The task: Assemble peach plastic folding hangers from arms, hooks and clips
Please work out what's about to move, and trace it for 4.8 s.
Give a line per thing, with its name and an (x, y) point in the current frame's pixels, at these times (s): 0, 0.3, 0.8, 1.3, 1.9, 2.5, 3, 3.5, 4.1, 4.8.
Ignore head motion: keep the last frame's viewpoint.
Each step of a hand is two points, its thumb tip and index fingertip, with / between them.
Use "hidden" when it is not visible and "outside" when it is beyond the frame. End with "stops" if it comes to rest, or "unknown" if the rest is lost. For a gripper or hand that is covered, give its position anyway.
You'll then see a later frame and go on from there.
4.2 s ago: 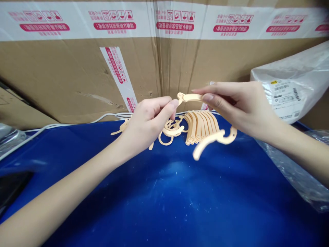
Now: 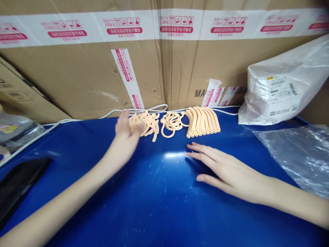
left hand: (145, 124)/(134, 109) (183, 175)/(178, 149) (182, 183)/(178, 154) (182, 181)/(179, 155) (177, 175)/(179, 155) (178, 175)/(179, 155) unknown
right hand: (199, 179)/(187, 155) (193, 177)/(183, 156) (197, 181)/(185, 160) (199, 182)/(187, 158) (198, 182)/(186, 159) (198, 182)/(187, 159) (201, 169)/(192, 154) (221, 117)/(221, 116) (210, 120)/(215, 114) (216, 120)/(217, 114)

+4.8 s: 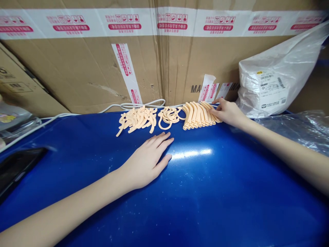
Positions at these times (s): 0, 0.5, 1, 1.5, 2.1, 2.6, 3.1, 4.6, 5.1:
peach curved hanger arm: (212, 113) (204, 104) (178, 152) (176, 151) (180, 150) (180, 150) (179, 150) (178, 161) (179, 158)
peach curved hanger arm: (209, 114) (204, 106) (180, 158) (178, 155) (183, 155) (183, 155) (182, 155) (180, 167) (180, 164)
left hand: (172, 156)/(174, 140) (172, 155)/(174, 140) (176, 163)/(173, 151) (173, 158)/(170, 156) (172, 158)/(171, 153) (171, 158)/(170, 152) (171, 158)/(170, 152) (164, 173)/(157, 170) (165, 169)/(161, 164)
right hand: (210, 110)/(211, 105) (208, 109)/(206, 103) (186, 159)/(180, 152) (186, 157)/(185, 151) unknown

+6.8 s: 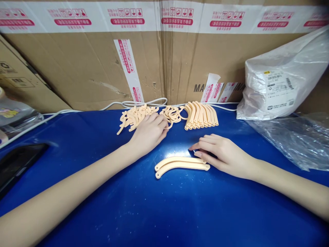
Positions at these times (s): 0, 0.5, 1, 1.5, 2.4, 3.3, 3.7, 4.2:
peach hanger hook: (168, 127) (169, 143) (162, 147) (161, 151) (158, 144) stops
peach hanger clip: (123, 125) (123, 125) (123, 125) (123, 125) (123, 124) (178, 139) (180, 146) (183, 142)
left hand: (167, 129)/(165, 128) (166, 146)/(169, 144) (160, 150)/(164, 148) (161, 152)/(165, 153) (125, 128)/(116, 135) (159, 145)/(156, 157) (164, 150)/(158, 166) (157, 144)/(158, 144)
right hand: (197, 153)/(191, 152) (199, 145)/(191, 149) (200, 146)/(192, 149) (198, 148)/(190, 150) (199, 149)/(191, 150) (199, 145)/(194, 129) (200, 146)/(195, 140) (204, 141)/(201, 139)

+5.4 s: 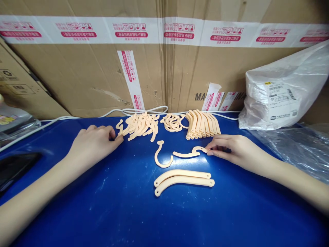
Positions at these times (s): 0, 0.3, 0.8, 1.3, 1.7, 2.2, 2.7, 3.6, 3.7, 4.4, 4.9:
peach hanger clip: (121, 130) (119, 130) (133, 115) (182, 167) (184, 169) (186, 164) (192, 157) stops
left hand: (123, 136)/(113, 141) (121, 134)/(113, 142) (120, 124)/(118, 139) (160, 166)/(153, 187) (164, 168)/(157, 189) (162, 170)/(170, 165) (168, 185)/(175, 159) (173, 196)/(178, 162) (173, 197)/(178, 162) (173, 197)/(177, 160) (173, 197)/(177, 159)
right hand: (209, 152)/(206, 153) (208, 152)/(205, 152) (208, 152)/(204, 146) (209, 166)/(203, 158) (210, 169)/(204, 163) (212, 161)/(207, 156) (214, 156)/(211, 154) (210, 157)/(205, 153) stops

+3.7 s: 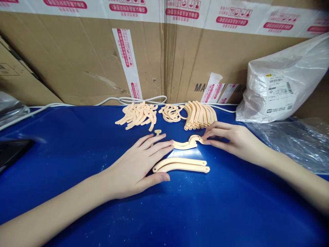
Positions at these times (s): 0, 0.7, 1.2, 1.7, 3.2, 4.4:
peach hanger hook: (158, 134) (158, 134) (158, 134) (158, 134) (156, 147) (184, 176)
left hand: (171, 179)/(177, 149) (171, 180)/(176, 147) (171, 180)/(175, 146) (171, 180)/(176, 146) (153, 152)/(158, 154) (181, 206)/(182, 198)
right hand: (208, 143)/(203, 141) (206, 143)/(203, 143) (206, 143)/(202, 142) (207, 142)/(202, 142) (211, 141)/(203, 139) (210, 161)/(195, 166)

